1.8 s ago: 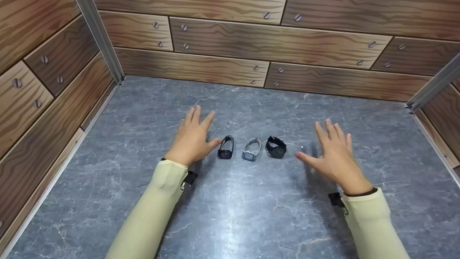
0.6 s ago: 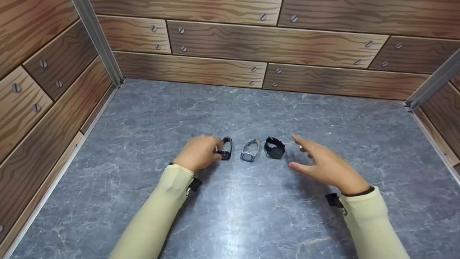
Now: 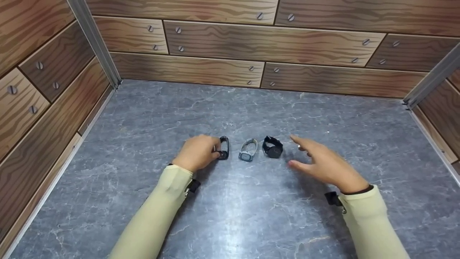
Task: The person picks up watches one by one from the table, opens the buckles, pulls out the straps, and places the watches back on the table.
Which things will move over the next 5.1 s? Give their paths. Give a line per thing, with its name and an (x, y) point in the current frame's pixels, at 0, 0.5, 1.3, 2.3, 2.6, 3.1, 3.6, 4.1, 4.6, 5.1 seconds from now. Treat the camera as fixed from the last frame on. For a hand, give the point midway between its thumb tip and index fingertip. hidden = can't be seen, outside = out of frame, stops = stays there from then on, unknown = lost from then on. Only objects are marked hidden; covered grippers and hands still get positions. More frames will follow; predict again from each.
black watch with thin strap: (224, 148) (224, 148) (226, 142) (236, 139) (241, 139) (255, 142) (263, 146) (268, 148) (267, 151) (265, 152)
left hand: (227, 157) (224, 157) (227, 152) (234, 150) (240, 151) (251, 156) (258, 161) (266, 162) (269, 148) (265, 161)
right hand: (294, 152) (295, 153) (296, 153) (290, 151) (285, 147) (276, 144) (275, 154) (280, 154) (280, 157) (277, 156)

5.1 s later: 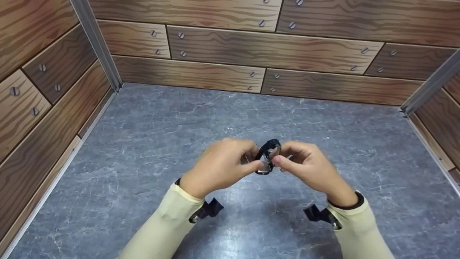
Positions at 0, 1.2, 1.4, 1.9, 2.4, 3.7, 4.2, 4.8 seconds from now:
left hand: (267, 166) (263, 166) (264, 166) (265, 164) (269, 158) (276, 159) stops

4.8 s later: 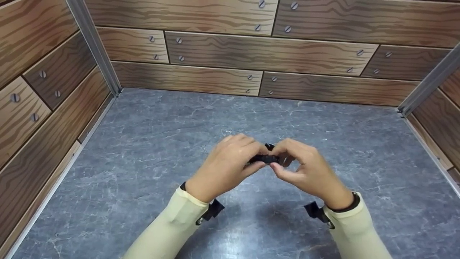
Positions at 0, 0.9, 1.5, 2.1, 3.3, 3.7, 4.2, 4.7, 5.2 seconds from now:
left hand: (273, 162) (274, 163) (268, 161) (267, 161) (266, 159) (267, 162) (266, 160) (267, 159) (269, 171)
right hand: (276, 164) (277, 164) (274, 162) (276, 163) (277, 162) (276, 163) (279, 161) (286, 157) (280, 164)

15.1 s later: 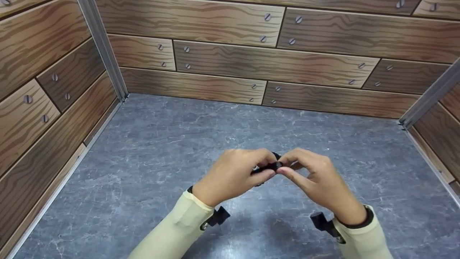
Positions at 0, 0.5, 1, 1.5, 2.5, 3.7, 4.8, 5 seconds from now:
black watch with thin strap: (268, 169) (267, 173) (266, 175) (266, 179) (267, 177) (270, 173) (274, 171) (277, 168)
left hand: (281, 170) (280, 174) (280, 174) (275, 178) (278, 175) (280, 168) (281, 174) (280, 175)

